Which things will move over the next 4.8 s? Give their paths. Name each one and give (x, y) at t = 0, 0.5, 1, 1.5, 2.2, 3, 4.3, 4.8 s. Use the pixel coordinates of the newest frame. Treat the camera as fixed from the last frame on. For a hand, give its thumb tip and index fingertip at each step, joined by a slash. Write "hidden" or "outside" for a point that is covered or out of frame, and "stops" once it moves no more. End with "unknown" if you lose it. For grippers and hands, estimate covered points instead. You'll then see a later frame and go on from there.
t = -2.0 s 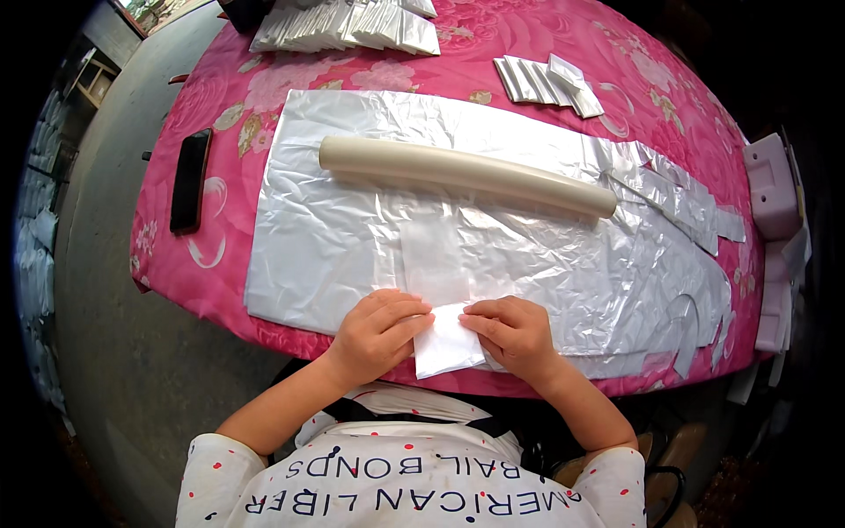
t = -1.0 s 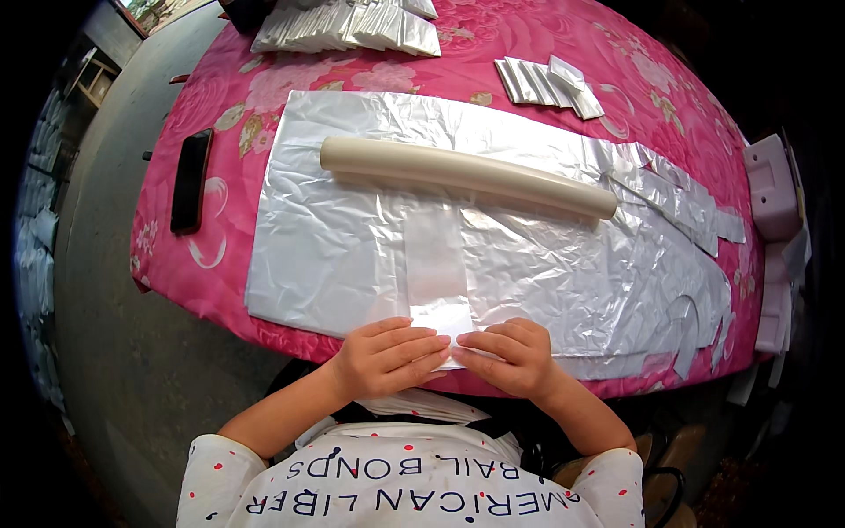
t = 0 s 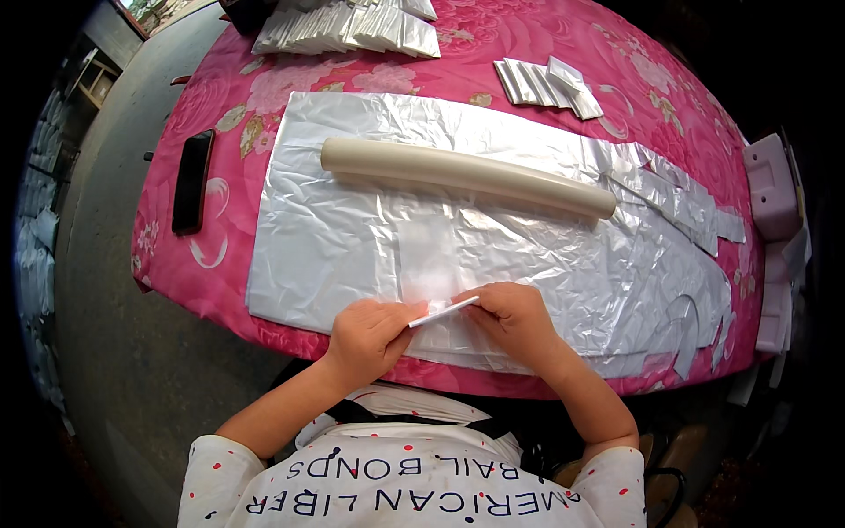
cream plastic tube: (471, 172) (471, 172) (471, 172) (471, 172) (471, 172) (471, 172) (471, 172) (471, 200)
translucent white plastic bag: (438, 304) (428, 274) (431, 271) (438, 271) (444, 273) (398, 255) (443, 109) (501, 87)
left hand: (409, 327)/(417, 310) (408, 293)/(377, 230) (404, 319)/(415, 284) (442, 326)/(429, 255) (468, 304)/(434, 226) (410, 339)/(376, 263) (343, 355)/(343, 337) (381, 360)/(385, 336)
right hand: (464, 310)/(461, 302) (447, 269)/(465, 286) (448, 267)/(466, 291) (447, 261)/(464, 283) (447, 268)/(461, 282) (407, 269)/(400, 215) (475, 112)/(475, 98) (522, 229)/(532, 199)

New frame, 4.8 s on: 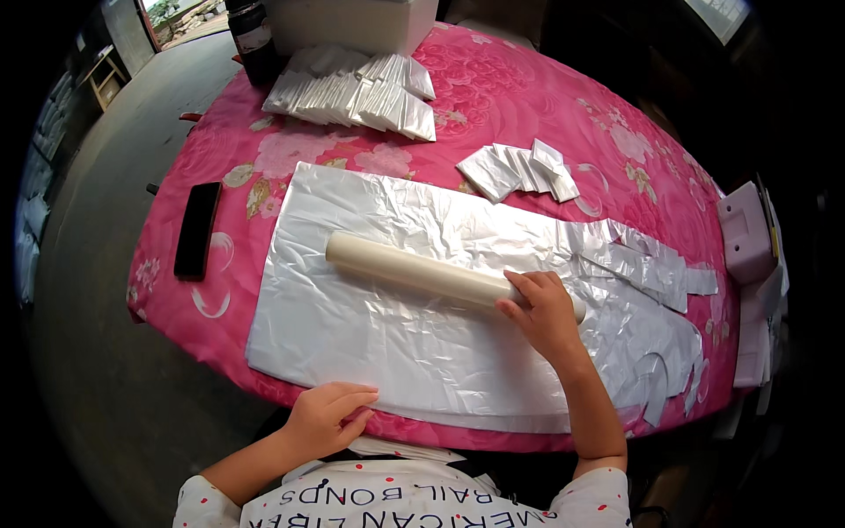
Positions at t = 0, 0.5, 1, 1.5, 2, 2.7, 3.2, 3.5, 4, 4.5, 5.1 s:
cream plastic tube: (456, 280) (511, 332) (526, 339) (531, 343) (529, 347) (522, 345) (520, 349) (522, 348) (539, 360) stops
translucent white plastic bag: (442, 330) (442, 330) (442, 330) (496, 306) (439, 313) (434, 292) (433, 296) (437, 294) (443, 290) (426, 256) (427, 285)
left hand: (370, 415)/(375, 395) (515, 415)/(535, 358) (535, 414)/(547, 366) (544, 416)/(559, 370) (373, 333)/(374, 325) (493, 364)/(513, 321) (504, 371)/(513, 325) (508, 371)/(515, 325) (507, 373)/(516, 327) (446, 330)/(425, 270) unknown
right hand: (499, 305)/(510, 278) (545, 361)/(551, 325) (666, 337)/(668, 329) (638, 360)/(636, 360) (537, 419)/(559, 395) (502, 445)/(515, 443) (524, 378)/(531, 371) (556, 249)/(540, 248) (522, 237)/(511, 192) (441, 332)/(417, 303) (554, 242)/(569, 216)

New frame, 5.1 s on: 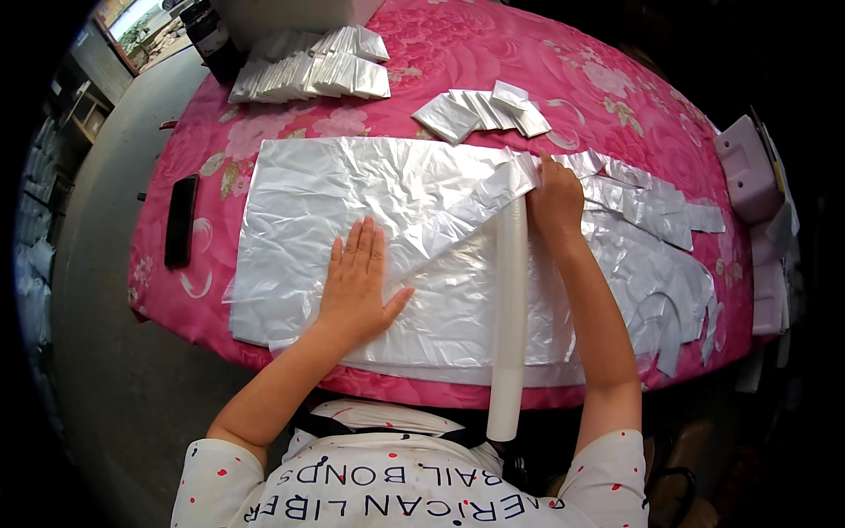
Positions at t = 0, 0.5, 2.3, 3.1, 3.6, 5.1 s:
cream plastic tube: (511, 298) (511, 298) (511, 298) (517, 298) (389, 304) hidden
translucent white plastic bag: (409, 244) (410, 242) (401, 249) (407, 256) (343, 264) (306, 261)
right hand: (530, 182)/(543, 153) (545, 178)/(552, 156) (648, 225)/(670, 211) (515, 362)/(539, 299) (331, 419)/(300, 363) unknown

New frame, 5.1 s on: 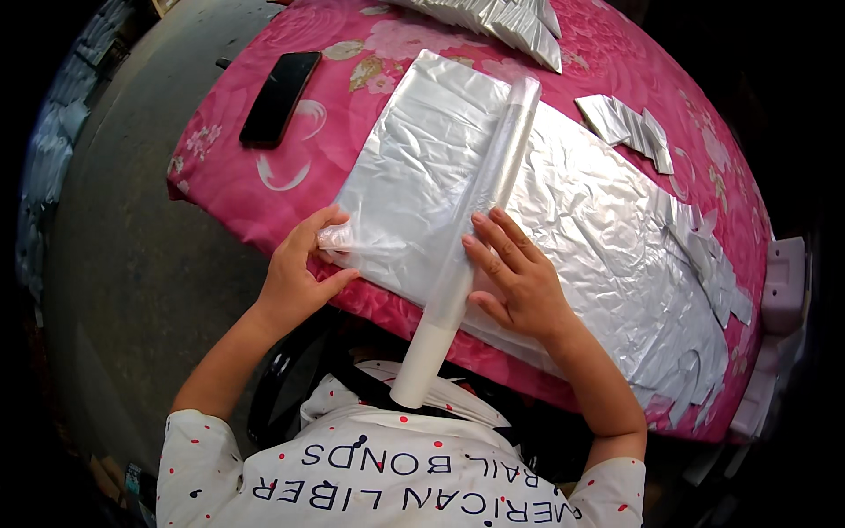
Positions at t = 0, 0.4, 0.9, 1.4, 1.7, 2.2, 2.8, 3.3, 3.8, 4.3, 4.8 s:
cream plastic tube: hidden (470, 232) (462, 232) (461, 231) (452, 226) (396, 207) (377, 180) (412, 186) (448, 199) (509, 197) (482, 296)
translucent white plastic bag: (442, 195) (443, 197) (441, 196) (441, 197) (456, 187) (407, 174) (391, 135) (433, 154) (472, 170) (531, 182) (522, 277)
left hand: (351, 273)/(338, 211) (317, 244)/(324, 230) (334, 257)/(317, 215) (321, 248)/(319, 256) (325, 304)/(306, 312) (299, 292)/(297, 292) (353, 347)/(358, 308) (383, 364)/(396, 322) (358, 361)/(432, 333) (403, 274)/(437, 275) (412, 357)/(404, 342)

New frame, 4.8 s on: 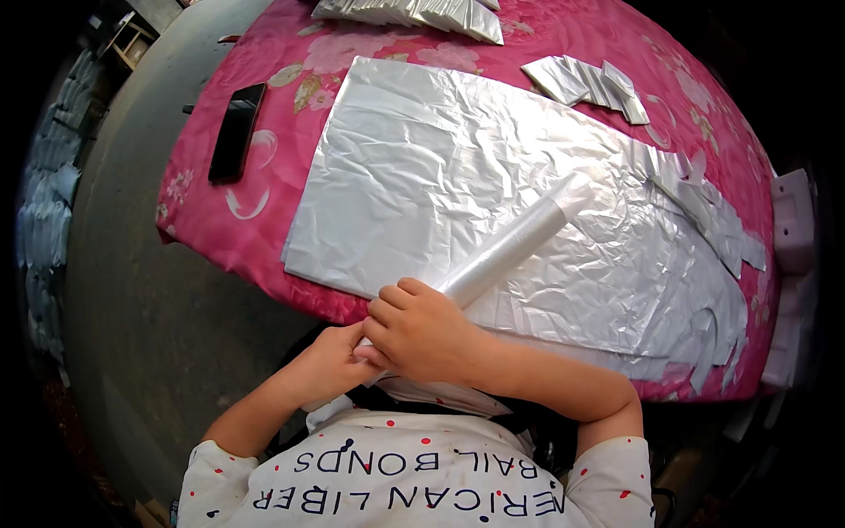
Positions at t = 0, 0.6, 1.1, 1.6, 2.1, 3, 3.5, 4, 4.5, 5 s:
cream plastic tube: (456, 286) (428, 298) (425, 307) (419, 379) (480, 209) (561, 148) (494, 254) (500, 124) (502, 132) (502, 132)
translucent white plastic bag: (491, 260) (461, 267) (475, 260) (573, 221) (520, 192) (504, 216) (496, 215) (488, 231) (489, 256) (497, 269)
left hand: (391, 357)/(386, 343) (380, 361)/(378, 355) (375, 368)/(375, 362) (311, 383)/(324, 349) (470, 329)/(497, 271) (458, 368)/(499, 304) (473, 353)/(501, 320) (460, 361)/(493, 333) (444, 353)/(468, 332) (474, 288)/(488, 265)
right hand: (370, 350)/(384, 329) (557, 173)/(554, 184) (580, 167)/(578, 175) (651, 153)/(648, 159) (556, 131)/(558, 133) (603, 234)/(611, 189) (562, 275)/(546, 236) (550, 160)/(535, 118) (506, 325)/(475, 292) (517, 286)/(508, 267)

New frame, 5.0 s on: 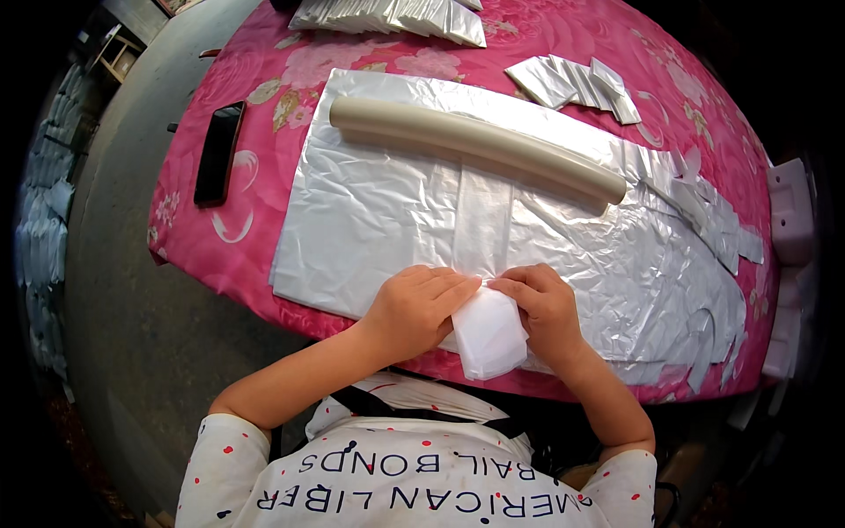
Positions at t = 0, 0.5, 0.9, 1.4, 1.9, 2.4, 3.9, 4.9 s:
translucent white plastic bag: (485, 284) (489, 231) (487, 226) (489, 228) (478, 290) (477, 240) (488, 241) (409, 374)
left hand: (461, 304)/(475, 281) (479, 300)/(487, 238) (474, 283)/(483, 229) (464, 265)/(485, 237) (450, 313)/(469, 300) (463, 250)/(440, 195) (490, 286)/(469, 200) (396, 386)/(399, 379)
right hand: (506, 299)/(495, 281) (495, 249)/(507, 256) (501, 262)/(502, 227) (523, 259)/(497, 227) (504, 307)/(488, 290) (495, 238)/(503, 262) (499, 248)/(509, 228) (396, 374)/(366, 325)

